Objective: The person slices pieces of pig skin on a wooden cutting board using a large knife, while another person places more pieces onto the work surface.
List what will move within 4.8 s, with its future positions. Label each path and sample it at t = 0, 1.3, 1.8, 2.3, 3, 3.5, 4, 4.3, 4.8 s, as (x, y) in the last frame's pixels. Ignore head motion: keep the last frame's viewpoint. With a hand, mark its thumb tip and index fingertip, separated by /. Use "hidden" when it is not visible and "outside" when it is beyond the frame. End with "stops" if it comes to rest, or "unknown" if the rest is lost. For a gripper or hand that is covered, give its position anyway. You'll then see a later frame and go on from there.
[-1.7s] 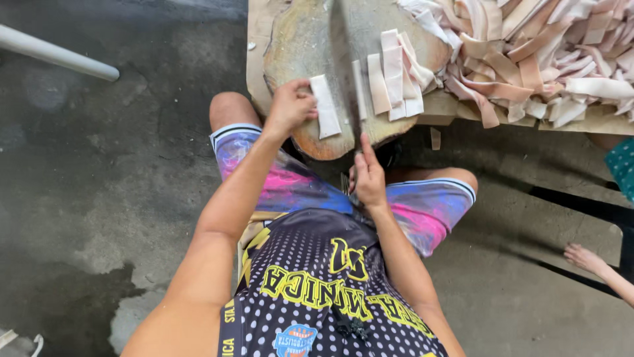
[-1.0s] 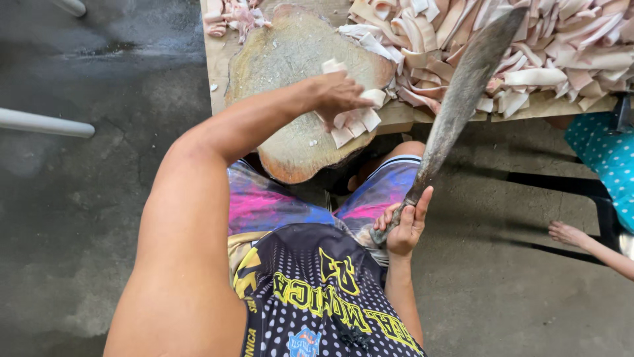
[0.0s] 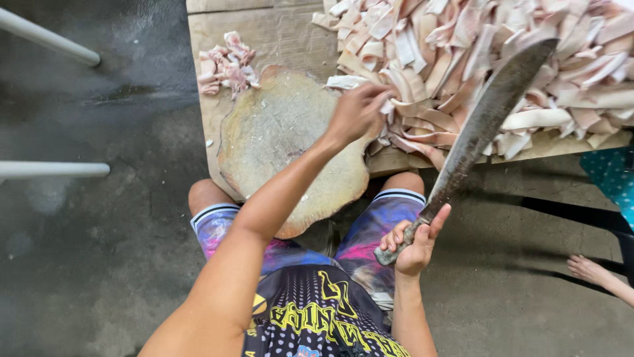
large machete knife: (477, 134) (353, 196) (387, 168) (347, 91) (341, 135) (337, 161) (346, 136) (345, 151) (312, 173)
square sheet of pig skin: hidden hidden hidden hidden hidden hidden hidden (232, 168) (276, 181)
pig skin sheet with pointed tail and pink stain: hidden hidden hidden outside (291, 69) stops
right hand: (428, 227)/(450, 207) (361, 171)/(373, 162) (363, 174)/(374, 166) (352, 168)/(357, 148) unknown

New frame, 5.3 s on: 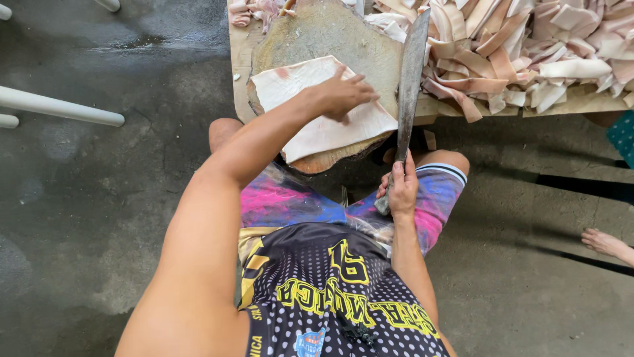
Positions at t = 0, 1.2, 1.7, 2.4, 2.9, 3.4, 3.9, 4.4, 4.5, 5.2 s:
large machete knife: (409, 94) (404, 103) (335, 85) (335, 82) (364, 66) (353, 72) (340, 108) (358, 73) (338, 84) (341, 97)
square sheet of pig skin: (317, 111) (336, 113) (305, 105) (303, 95) (298, 97) (309, 104) (311, 117) (302, 103) stops
left hand: (343, 120)/(378, 94) (297, 98)/(299, 88) (264, 96)/(265, 84) (262, 90)/(264, 77) (260, 90)/(262, 81) (266, 79)/(268, 65) (258, 79)/(266, 74) (260, 76)/(261, 68) (259, 78)/(259, 70) (255, 83)/(255, 73)
right hand: (396, 165)/(403, 147) (397, 170)/(408, 148) (352, 167)/(357, 142) (353, 160)/(355, 138) (371, 159)/(380, 133) (371, 166)/(379, 139) (358, 178)/(358, 154) (368, 171)/(375, 145) (359, 167)/(363, 143) (358, 176)/(362, 151)

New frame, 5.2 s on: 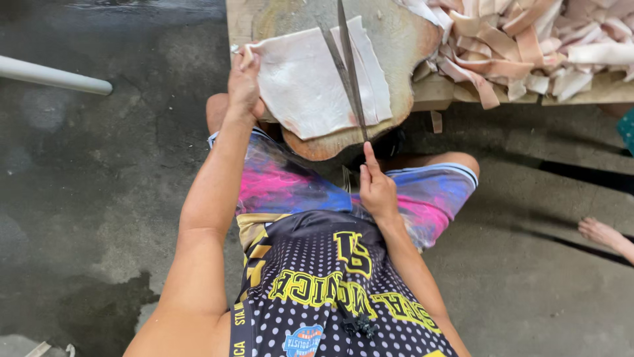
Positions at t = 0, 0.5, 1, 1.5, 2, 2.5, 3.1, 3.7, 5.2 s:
large machete knife: (353, 79) (390, 62) (340, 88) (338, 68) (338, 69) (382, 65) (419, 71) (366, 67) (352, 56)
square sheet of pig skin: (305, 82) (314, 85) (296, 86) (299, 87) (285, 75) (319, 77) (329, 99) (334, 94) (323, 88)
left hand: (258, 56)/(258, 45) (269, 58)/(269, 47) (261, 48)/(262, 38) (263, 54)/(264, 44) (242, 53)/(240, 44) (313, 38)/(317, 16) (296, 115)/(273, 99) (299, 107)/(296, 104) (295, 92)/(298, 83)
right hand: (365, 166)/(372, 140) (373, 177)/(393, 165) (367, 173)/(370, 144) (355, 153)/(360, 126) (357, 166)/(364, 143) (393, 141)/(404, 112) (394, 177)/(422, 152) (371, 149)/(378, 124) (364, 139)/(368, 110)

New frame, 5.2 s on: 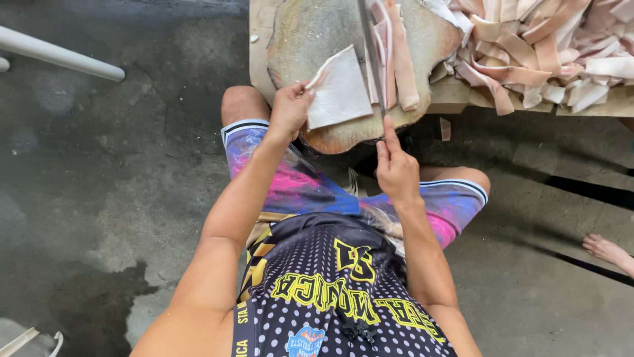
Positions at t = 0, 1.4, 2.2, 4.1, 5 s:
large machete knife: (373, 61) (368, 65) (469, 96) (454, 94) (373, 67)
square sheet of pig skin: (340, 91) (349, 81) (388, 66) hidden hidden
left hand: (311, 92)/(315, 84) (311, 91)/(310, 90) (359, 84)/(407, 72) unknown
right hand: (378, 145)/(385, 116) (377, 171)/(388, 140) (424, 182)/(452, 159) (437, 172)/(453, 152) (379, 162)/(388, 138)

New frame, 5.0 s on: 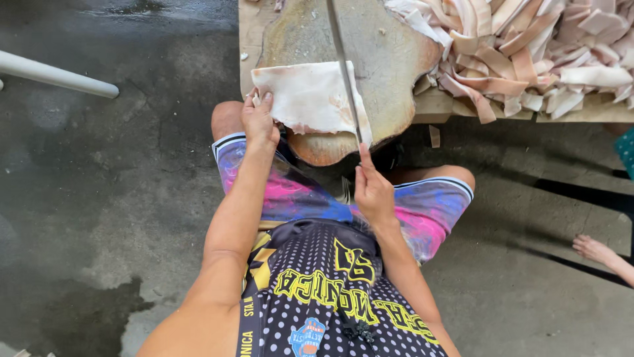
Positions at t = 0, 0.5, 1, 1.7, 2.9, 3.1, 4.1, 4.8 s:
large machete knife: (346, 77) (510, 70) (390, 43) (397, 53) (333, 77) (357, 62) (456, 77) (431, 89)
pig skin sheet with pointed tail and pink stain: (309, 97) (314, 87) (315, 91) (315, 86) (317, 83) (321, 89) (362, 76) (358, 95)
left hand: (269, 94)/(261, 83) (271, 92)/(266, 79) (281, 98)/(276, 86) (289, 94)/(287, 83) (301, 100)/(298, 87) (300, 100)/(297, 84) (304, 113)/(385, 81) (351, 96)/(375, 81)
right hand: (360, 168)/(366, 144) (404, 183)/(431, 165) (393, 148)/(403, 118) (392, 158)/(405, 126) (353, 160)/(358, 134) (375, 169)/(383, 139) (413, 181)/(437, 160) (410, 177)/(428, 154)

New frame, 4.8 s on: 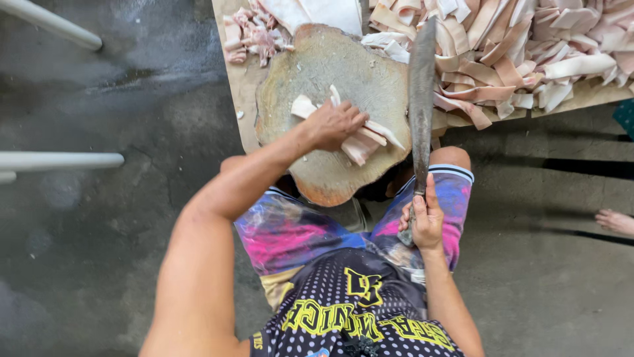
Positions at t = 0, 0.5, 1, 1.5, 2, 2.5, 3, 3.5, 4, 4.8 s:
large machete knife: (421, 114) (408, 124) (395, 118) (411, 136) (389, 122) (381, 115) (390, 131) (337, 120) (414, 136) (426, 131)
pig skin sheet with pointed tail and pink stain: (353, 129) (363, 126) (363, 112) hidden hidden hidden hidden hidden hidden hidden
tapered white pig skin sheet: (330, 13) (330, 13) (330, 13) (330, 13) (337, 8) (338, 7) (357, 64) (308, 153) stops
left hand: (346, 131)/(366, 113) (359, 125)/(372, 107) (350, 108)/(352, 94) outside (324, 4)/(310, 16) (336, 11)/(322, 14) (309, 81)/(309, 58) (271, 158)/(266, 138) (268, 156)/(268, 147) (270, 153)/(271, 142)
right hand: (418, 200)/(430, 175) (415, 191)/(423, 167) (410, 193)/(413, 169) (422, 187)/(423, 165) (409, 190)/(409, 169) (402, 182)/(401, 162) (407, 190)/(407, 168) (371, 205)/(373, 183) (412, 233)/(430, 214) (405, 220)/(419, 202)

